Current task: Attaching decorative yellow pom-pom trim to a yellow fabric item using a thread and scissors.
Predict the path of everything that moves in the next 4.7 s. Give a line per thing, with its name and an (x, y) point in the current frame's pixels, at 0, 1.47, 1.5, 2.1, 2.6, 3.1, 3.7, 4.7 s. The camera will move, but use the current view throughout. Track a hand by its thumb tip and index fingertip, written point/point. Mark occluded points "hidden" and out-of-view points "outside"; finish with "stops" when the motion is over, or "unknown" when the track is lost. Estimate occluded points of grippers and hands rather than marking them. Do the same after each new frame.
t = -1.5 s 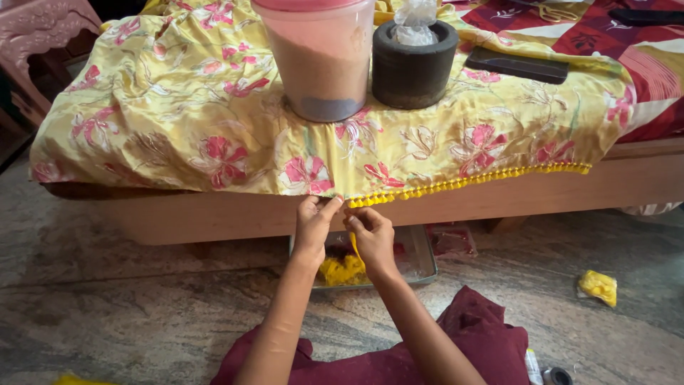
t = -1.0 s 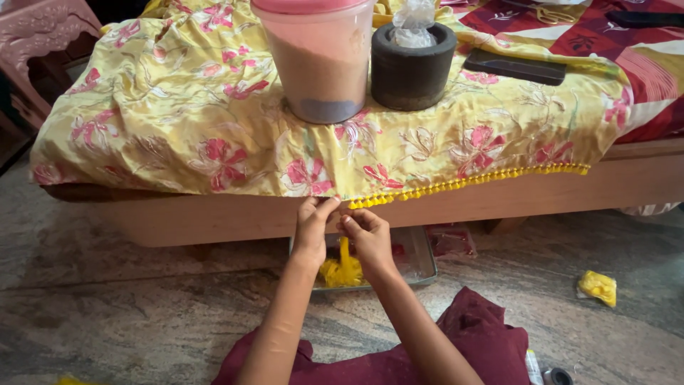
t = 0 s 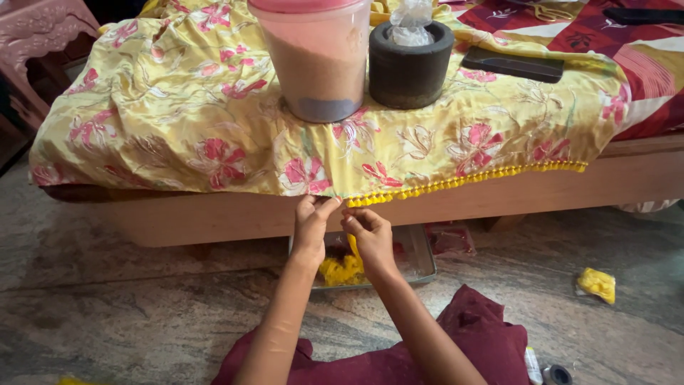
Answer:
yellow thread strand bundle: (353, 244) (361, 226) (362, 228) (359, 225) (355, 205) (373, 134) (361, 176) (345, 205)
thin metal needle: hidden hidden hidden (366, 170) (386, 109) (415, 43) hidden hidden
left hand: (336, 198)/(334, 188) (345, 199)/(356, 190) (346, 199)/(357, 190) (353, 191)/(364, 189) (342, 193)/(361, 190) (345, 194)/(364, 193) (343, 195)/(335, 179) (345, 201)/(333, 192)
right hand: (346, 217)/(343, 213) (365, 195)/(365, 192) (368, 192)/(367, 189) (371, 163)/(370, 163) (389, 109)/(388, 111) (424, 35)/(417, 38) (457, 90)/(457, 89) (346, 198)/(344, 209)

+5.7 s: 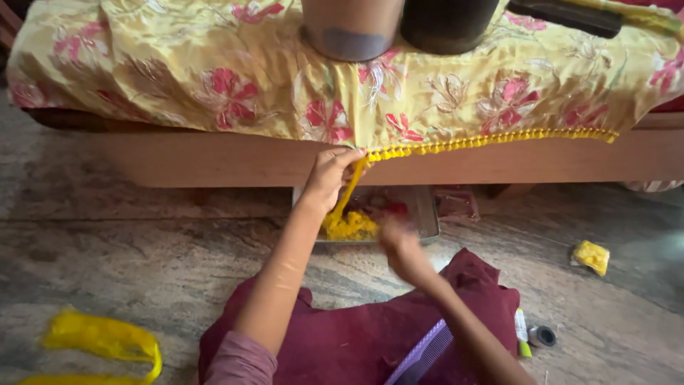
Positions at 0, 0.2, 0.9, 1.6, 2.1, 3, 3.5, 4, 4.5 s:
yellow thread strand bundle: (349, 190) (359, 187) (349, 194) (349, 186) (364, 191) (357, 200) (370, 185) (366, 191) (369, 182)
purple plastic comb: (421, 354) (418, 352) (428, 165) (427, 220) (440, 203) (408, 344) stops
left hand: (358, 152)/(360, 161) (354, 150)/(361, 157) (352, 150)/(357, 155) (355, 146)/(359, 154) (358, 149)/(364, 158) (360, 162)/(363, 162) (357, 147)/(364, 152) (369, 149)/(374, 157) (369, 155)/(367, 155)
right hand: (388, 251)/(386, 250) (410, 349)/(407, 344) (404, 183)/(393, 165) (415, 200)/(406, 182) (412, 188)/(396, 181) (369, 148)/(367, 160) (371, 157)/(360, 161) (372, 157)/(361, 163) (395, 106)/(392, 100)

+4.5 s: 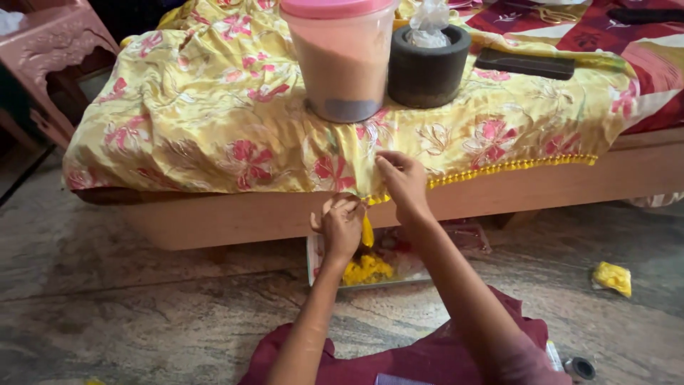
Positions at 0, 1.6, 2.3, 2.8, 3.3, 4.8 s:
yellow thread strand bundle: (368, 230) (357, 230) (352, 233) (348, 235) (351, 229) (360, 241)
left hand: (366, 205)/(364, 205) (355, 203)/(353, 204) (348, 200)/(347, 202) (349, 200)/(348, 201) (347, 200)/(346, 201) (355, 208)/(354, 209)

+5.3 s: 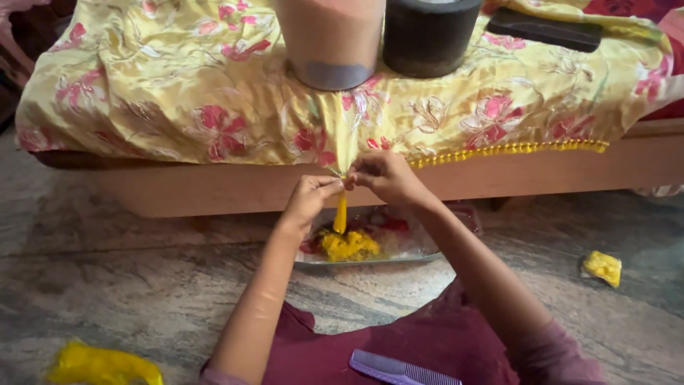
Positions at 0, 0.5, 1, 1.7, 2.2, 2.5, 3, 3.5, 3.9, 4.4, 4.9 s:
yellow thread strand bundle: (341, 212) (348, 216) (345, 203) (340, 185) (340, 226) (342, 223) (345, 219) (344, 221) (343, 223) (344, 217) (344, 213)
thin metallic tying thread: (347, 180) (350, 181) (329, 173) (341, 180) (335, 178) (329, 173) (342, 178) (328, 171) (335, 175) (341, 178) (342, 180)
left hand: (342, 183)/(350, 184) (349, 183)/(356, 185) (342, 188)/(344, 187) (339, 185)/(336, 181) (336, 186)/(334, 183) (336, 183)/(334, 180) (339, 183)/(342, 182) stops
right hand: (351, 178)/(351, 180) (358, 183)/(355, 182) (329, 164)/(328, 166) (349, 187)/(345, 176) (353, 177)/(341, 176) (319, 161)/(326, 160) (345, 187)/(343, 176) (325, 157)/(320, 160) (340, 170)/(339, 169) (352, 188)/(349, 181) (351, 184)/(355, 179)

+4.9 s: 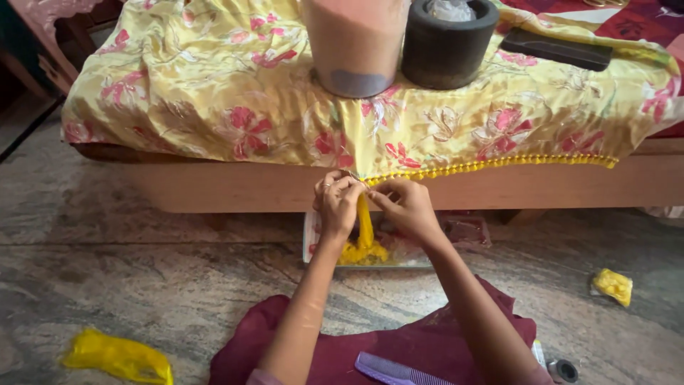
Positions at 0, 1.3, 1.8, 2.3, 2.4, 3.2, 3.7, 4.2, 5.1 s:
thin metallic tying thread: (364, 187) (365, 184) (367, 179) (366, 181) (366, 181) (373, 180) (367, 169) (366, 166) (365, 176)
left hand: (363, 187)/(361, 189) (359, 177)/(358, 176) (363, 179)/(361, 177) (362, 180)/(361, 179) (362, 177)/(360, 176) (369, 175)/(368, 177) (365, 169)/(365, 167) (371, 173)/(362, 165) (359, 171)/(357, 169)
right hand: (373, 192)/(377, 187) (376, 185)/(377, 183) (375, 180)/(375, 177) (369, 188)/(373, 178) (370, 187)/(372, 180) (378, 186)/(379, 184) (373, 170)/(378, 159) (376, 172)/(370, 162) (374, 179)/(375, 179)

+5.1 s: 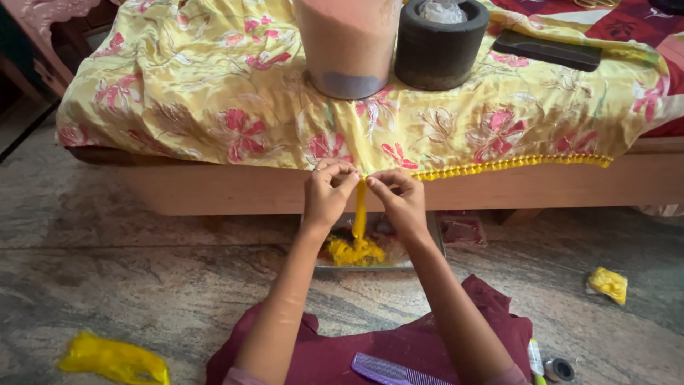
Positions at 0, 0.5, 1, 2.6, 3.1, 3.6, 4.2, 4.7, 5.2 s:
yellow thread strand bundle: (360, 210) (364, 210) (372, 217) stops
black-handled scissors: hidden hidden hidden hidden hidden (437, 359) (411, 256) (413, 250) (421, 272)
thin metallic tying thread: (362, 178) (364, 174) (372, 181) (348, 169) (344, 172) (340, 187) (345, 193) (349, 192) hidden
left hand: (356, 173)/(354, 171) (354, 173)/(352, 174) (355, 165)/(366, 185) (346, 173)/(345, 172) (357, 181)/(330, 171) (339, 186)/(339, 184) (342, 187)/(344, 188) (346, 190)/(347, 190) (335, 190)/(333, 178)

